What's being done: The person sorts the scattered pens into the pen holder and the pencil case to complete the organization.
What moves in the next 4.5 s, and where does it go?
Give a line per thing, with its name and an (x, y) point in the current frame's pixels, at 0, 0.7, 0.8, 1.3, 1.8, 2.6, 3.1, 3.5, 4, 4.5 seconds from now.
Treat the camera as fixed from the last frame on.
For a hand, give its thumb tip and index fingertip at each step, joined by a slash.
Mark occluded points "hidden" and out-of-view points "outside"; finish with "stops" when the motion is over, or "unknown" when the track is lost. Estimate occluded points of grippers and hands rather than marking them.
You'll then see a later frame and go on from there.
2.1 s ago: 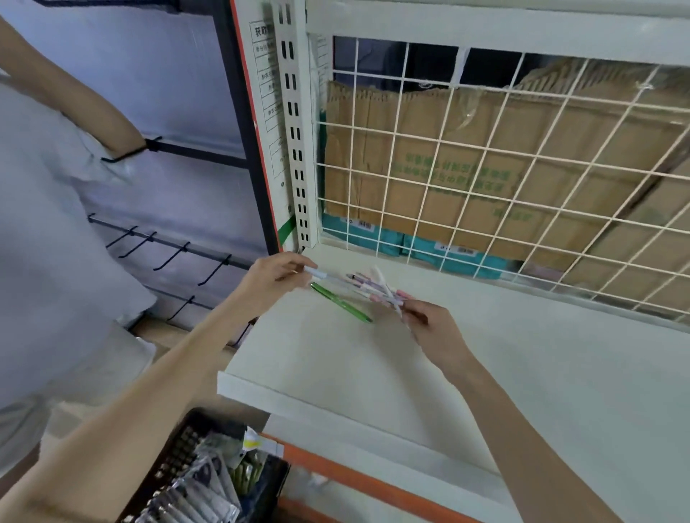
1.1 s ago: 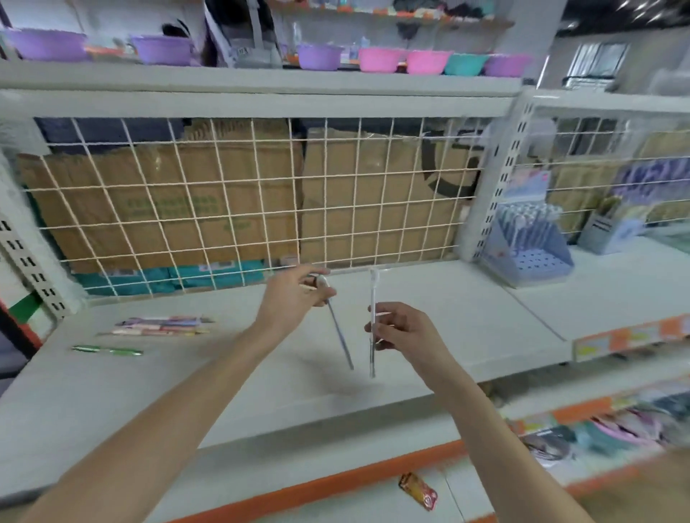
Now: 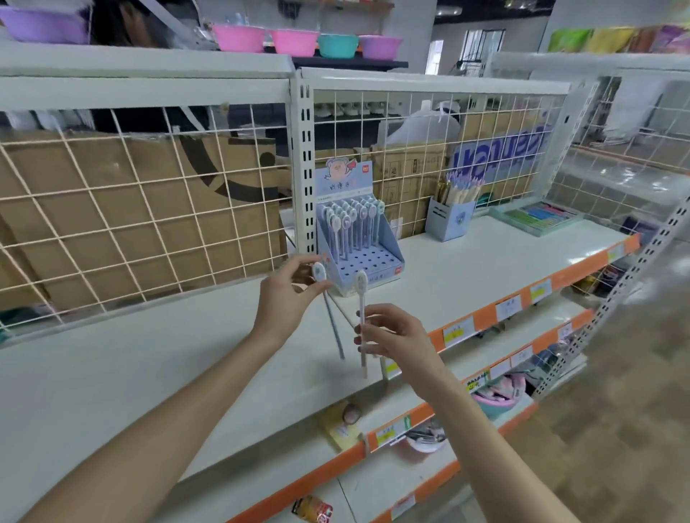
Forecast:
white pen with round bluish top: (330, 311) (360, 214) (361, 213) (366, 216) (367, 222) (361, 227) (364, 228) (369, 224) stops
white pen with round white top: (362, 324) (389, 229) (389, 228) (399, 223) (389, 228) (376, 225) stops
left hand: (329, 285)/(324, 262) (352, 209)/(350, 185) (353, 208)/(349, 185) (361, 208)/(354, 191) (357, 209)/(348, 192) (356, 224)/(351, 206) (363, 218)/(356, 211) (365, 203)/(360, 187) (362, 209)/(363, 204) (365, 218)/(367, 211)
right hand: (361, 327)/(358, 318) (387, 239)/(385, 232) (388, 238)/(386, 230) (397, 231)/(393, 226) (387, 235)/(383, 229) (377, 224)/(372, 218) (371, 226)/(365, 221) (370, 233)/(364, 228) (368, 236)/(362, 236) (370, 240)/(368, 243)

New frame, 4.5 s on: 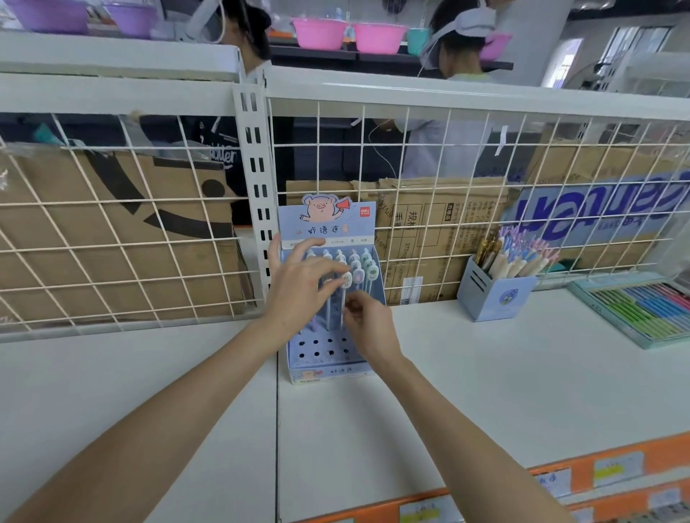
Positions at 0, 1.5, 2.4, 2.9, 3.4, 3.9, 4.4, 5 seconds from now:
left hand: (341, 283)/(345, 273) outside outside outside outside outside outside outside
right hand: (349, 311)/(344, 315) (124, 479)/(86, 447) outside outside outside outside outside outside

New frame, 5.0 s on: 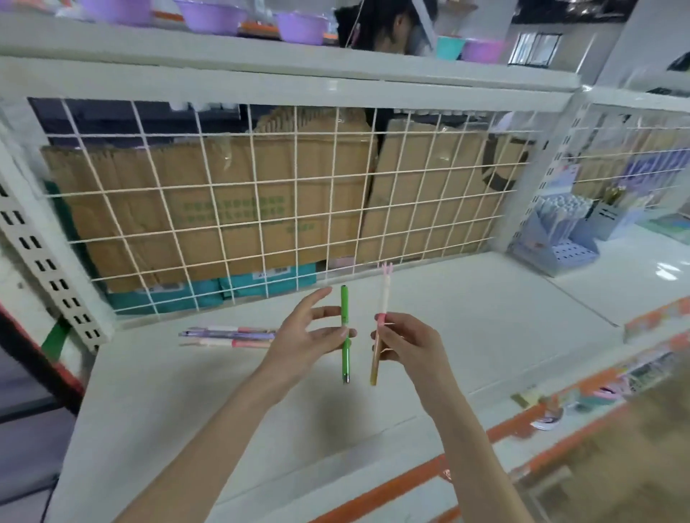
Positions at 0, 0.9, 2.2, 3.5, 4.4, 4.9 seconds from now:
green pen: (345, 333) outside outside (663, 216) stops
cream pen with pink bunny top: (381, 324) outside outside (658, 188) (642, 196) (624, 202)
left hand: (350, 328)/(336, 286) outside outside/(688, 224) (658, 206)/(650, 195) stops
right hand: (381, 330)/(374, 322) outside outside (667, 188)/(676, 179) (660, 187)/(657, 186) (642, 198)/(638, 196)

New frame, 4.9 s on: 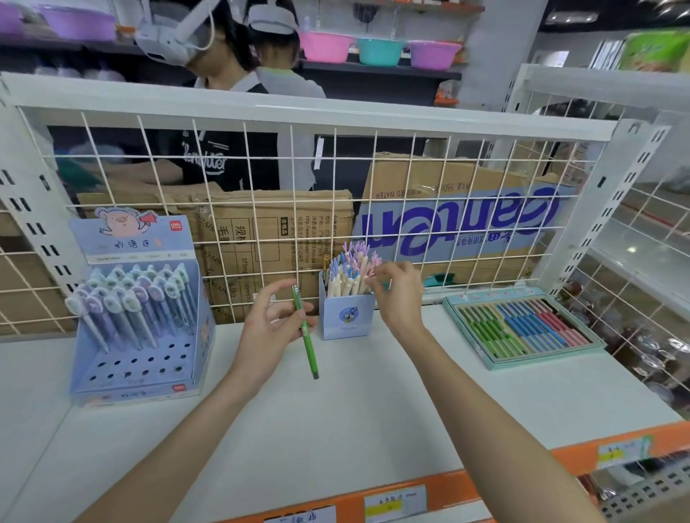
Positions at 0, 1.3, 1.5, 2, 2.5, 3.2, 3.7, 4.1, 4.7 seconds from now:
green pen: (306, 332) (518, 343) (547, 342) (538, 317) (519, 325) (511, 330) (509, 328) (503, 328) (503, 328)
left hand: (304, 311)/(299, 284) (505, 324)/(495, 293) (527, 326)/(520, 295) (537, 360)/(528, 330) (531, 361)/(524, 336) (529, 361)/(515, 343) (528, 361)/(512, 345) (479, 327)/(472, 302) (158, 460)/(149, 422)
right hand: (372, 278)/(374, 272) (510, 308)/(504, 295) (523, 304)/(520, 294) (515, 287)/(518, 285) (494, 296)/(494, 297) (491, 306)/(488, 306) (489, 307)/(488, 307) (498, 294)/(494, 280) (225, 424)/(218, 365)

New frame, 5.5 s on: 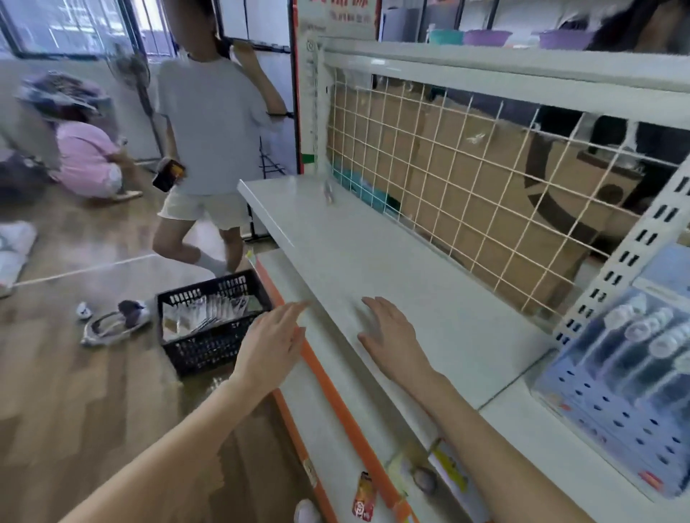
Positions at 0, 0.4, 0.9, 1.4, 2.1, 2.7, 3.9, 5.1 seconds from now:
pink bunny pen with yellow tip: hidden (329, 201) (329, 201) (329, 201) (329, 201) (319, 208) (374, 217) (457, 320)
purple pen with round top: hidden (331, 195) (331, 195) (331, 195) (329, 193) (331, 195) (385, 228) (462, 336)
left hand: (302, 328)/(306, 303) (300, 236)/(303, 222) (300, 212)/(303, 200) (306, 186)/(312, 181) (329, 190)/(324, 194) (322, 193)/(326, 190) (377, 206)/(383, 190) (463, 303)/(492, 277)
right hand: (360, 332)/(364, 295) (341, 243)/(345, 223) (332, 219)/(337, 208) (327, 198)/(328, 192) (329, 200)/(333, 202) (334, 199)/(340, 195) (392, 212)/(397, 208) (496, 327)/(526, 313)

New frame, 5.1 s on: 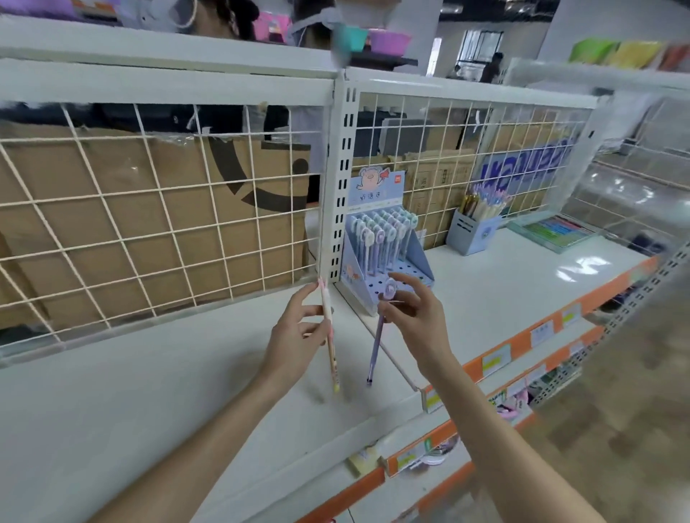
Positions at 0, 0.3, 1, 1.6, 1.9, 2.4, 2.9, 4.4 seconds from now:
pink bunny pen with yellow tip: (329, 335) (342, 328) (385, 269) (374, 273) (373, 271) (376, 277) (390, 282) (516, 191)
purple pen with round top: (378, 335) (389, 316) (433, 227) (420, 231) (406, 244) stops
left hand: (328, 320)/(320, 282) (345, 315)/(325, 260) (402, 254)/(395, 217) (394, 256)/(386, 220) (394, 256)/(389, 219) (398, 264)/(391, 224) (413, 267)/(399, 224) (492, 235)/(489, 213)
right hand: (381, 305)/(385, 279) (393, 292)/(397, 266) (436, 216)/(446, 197) (423, 221)/(431, 201) (411, 239)/(407, 222) (410, 241)/(413, 220) (421, 244)/(421, 233) (548, 174)/(557, 168)

